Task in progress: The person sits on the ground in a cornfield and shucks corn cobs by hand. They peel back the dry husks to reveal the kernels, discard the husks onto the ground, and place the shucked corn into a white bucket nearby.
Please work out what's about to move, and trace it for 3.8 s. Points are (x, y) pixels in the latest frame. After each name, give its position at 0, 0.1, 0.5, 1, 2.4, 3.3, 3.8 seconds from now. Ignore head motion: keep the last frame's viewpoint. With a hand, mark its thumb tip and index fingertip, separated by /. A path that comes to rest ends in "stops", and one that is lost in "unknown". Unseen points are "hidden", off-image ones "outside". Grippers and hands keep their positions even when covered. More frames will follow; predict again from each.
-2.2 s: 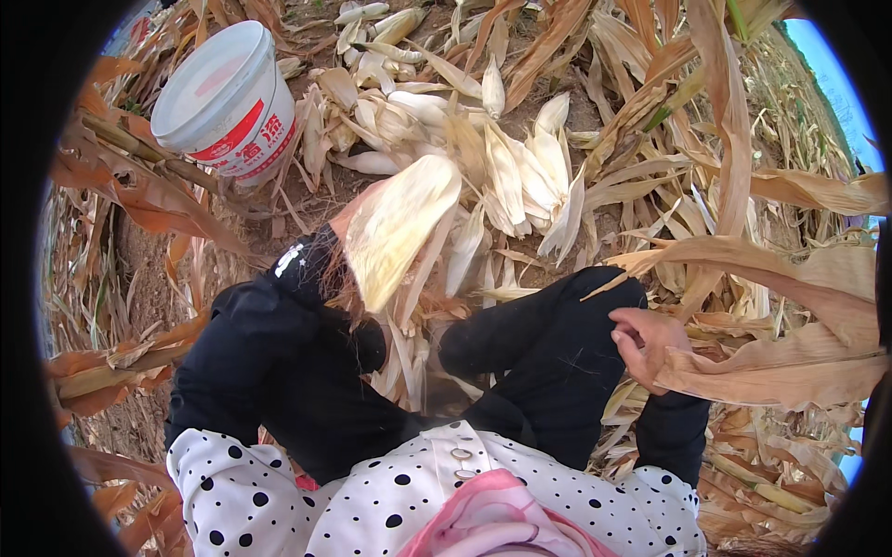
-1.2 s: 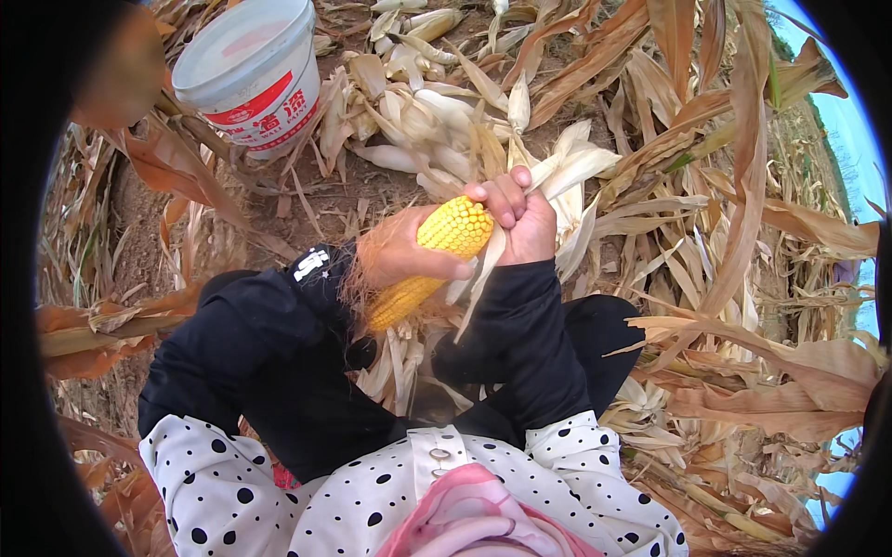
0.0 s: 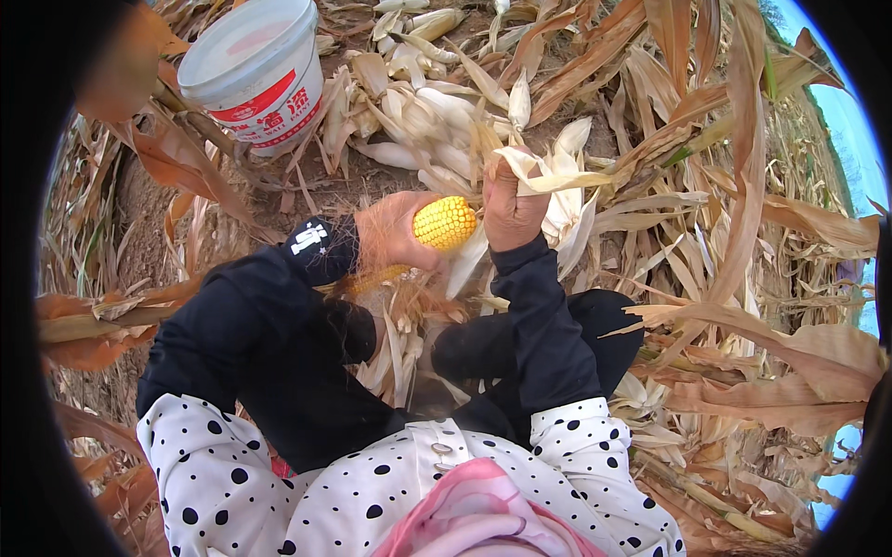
yellow corn cob: (438, 227) (438, 227) (441, 228) (402, 210) (329, 139) (368, 155) (356, 154)
splayed pale yellow corn husk: (541, 175) (537, 174) (525, 174) (567, 171) (408, 313) (584, 263) (584, 263)
left hand: (444, 271)/(460, 223) (443, 271)/(461, 223) (436, 264)/(444, 219) (412, 261)/(427, 194) (356, 106)/(356, 104) (399, 120)/(384, 108) (376, 114)/(364, 107)
right hand: (500, 156)/(492, 165) (495, 156)/(491, 159) (485, 162)/(484, 153) (528, 162)/(520, 156) (440, 343)/(426, 296) (394, 251)/(404, 268) (432, 222)/(438, 230)

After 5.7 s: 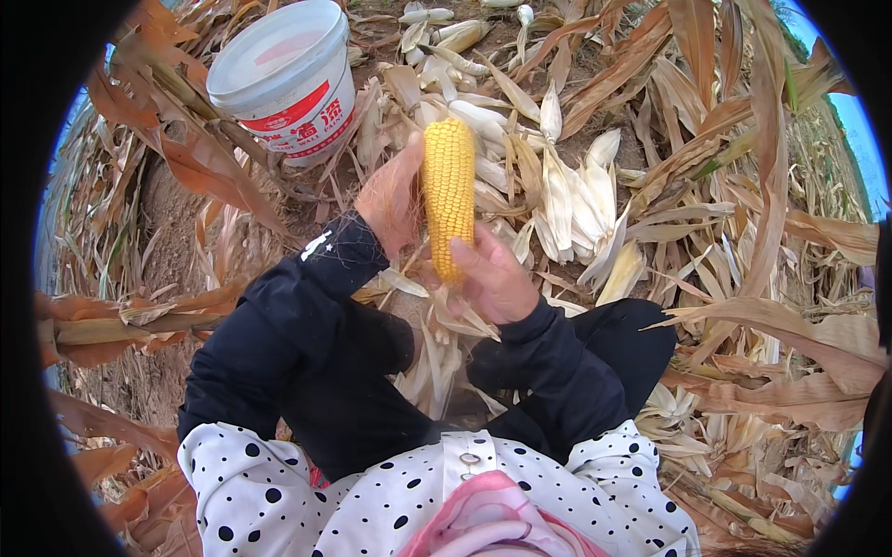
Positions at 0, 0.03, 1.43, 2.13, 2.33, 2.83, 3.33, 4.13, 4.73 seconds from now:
clump of loose husk scraps and silk: (446, 306) (446, 306) (451, 279) (469, 280) (467, 274) (476, 264) (478, 263) (445, 280) (443, 295)
left hand: (415, 131)/(447, 144) (420, 133)/(451, 146) (428, 224)/(428, 165) (466, 292)/(460, 249) (468, 278)/(458, 246) (489, 285)/(489, 245) (494, 285)/(499, 245) (455, 305)/(450, 298) (457, 322)/(452, 313)
right hand: (460, 239)/(444, 229) (462, 239)/(450, 229) (479, 284)/(499, 266) (480, 278)/(488, 262) (469, 288)/(475, 276) (530, 212)/(550, 218) (583, 206)/(606, 200) (613, 290)/(587, 276) (486, 302)/(490, 273)

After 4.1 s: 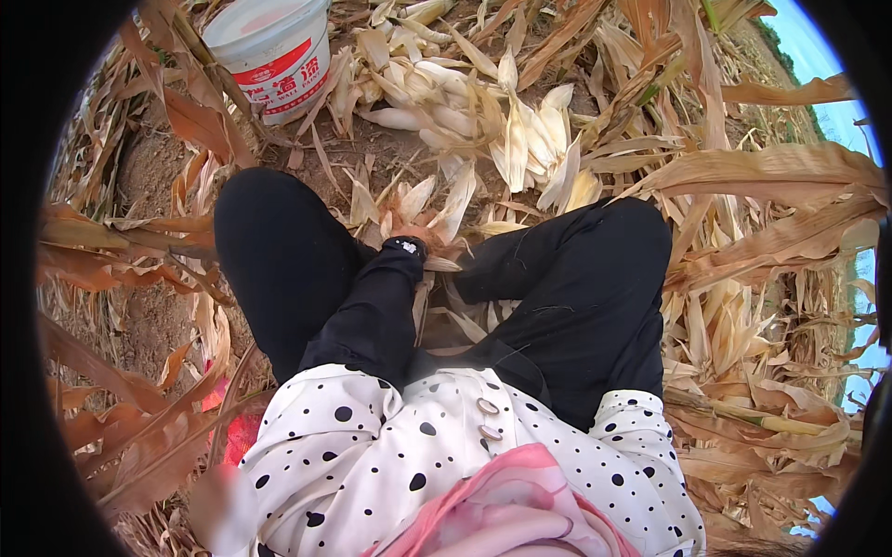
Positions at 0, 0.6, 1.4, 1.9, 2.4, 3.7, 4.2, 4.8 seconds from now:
splayed pale yellow corn husk: (581, 195) (581, 195) (581, 195) (581, 195) (581, 195) (605, 258) (589, 217) (589, 217)
small cream corn husk bundle: hidden hidden hidden (470, 180) (453, 172) (479, 170) (479, 170) (464, 176)
clump of loose husk scraps and silk: (415, 216) (413, 222) (419, 225) (423, 227) (441, 242) (563, 321) (558, 291) (558, 291)
left hand: (426, 240)/(420, 235) (428, 250)/(423, 244) (357, 167)/(361, 157) (301, 187)/(311, 142) (296, 187)/(309, 138) (284, 202)/(302, 143) (289, 201)/(307, 143) (302, 198)/(316, 140)
right hand: (575, 195)/(550, 188) (456, 185)/(458, 170) (490, 169)/(474, 167) (433, 268)/(432, 253) (462, 208)/(465, 191) (588, 318)/(585, 307) (627, 332)/(630, 315) (467, 213)/(461, 206)

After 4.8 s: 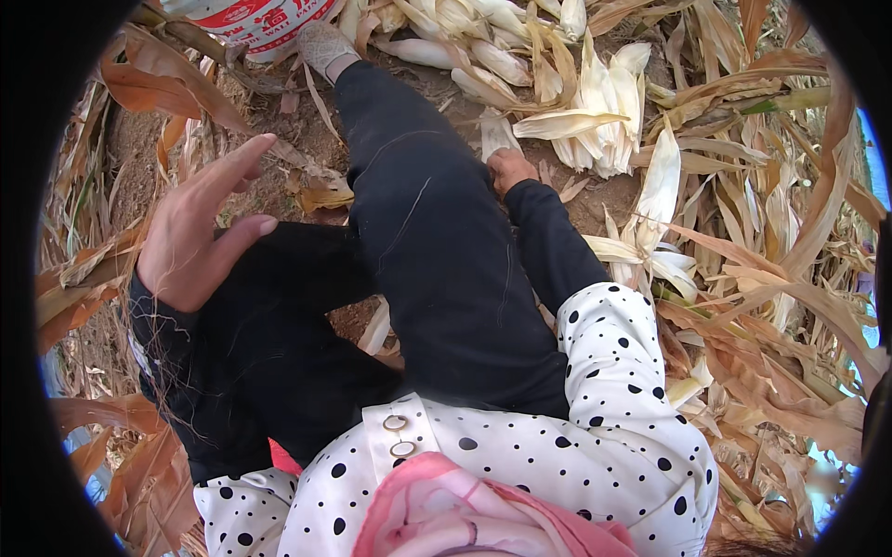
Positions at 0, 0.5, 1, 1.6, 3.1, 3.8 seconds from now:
splayed pale yellow corn husk: (649, 230) (649, 229) (625, 247) (620, 258) (631, 267) (641, 286)
small cream corn husk bundle: (498, 139) (504, 197) (504, 197) (495, 194) (583, 259) (561, 280)
left hand: (259, 225)/(267, 133) (239, 219)/(246, 137) (238, 219)/(239, 141) (251, 219)/(254, 139) (246, 220)/(252, 138) (255, 228)/(259, 142)
right hand: (495, 178)/(488, 169) (624, 247)/(628, 225) (625, 277)/(636, 256) (516, 237)/(515, 207) (574, 281)/(603, 246) (561, 299)/(576, 284)

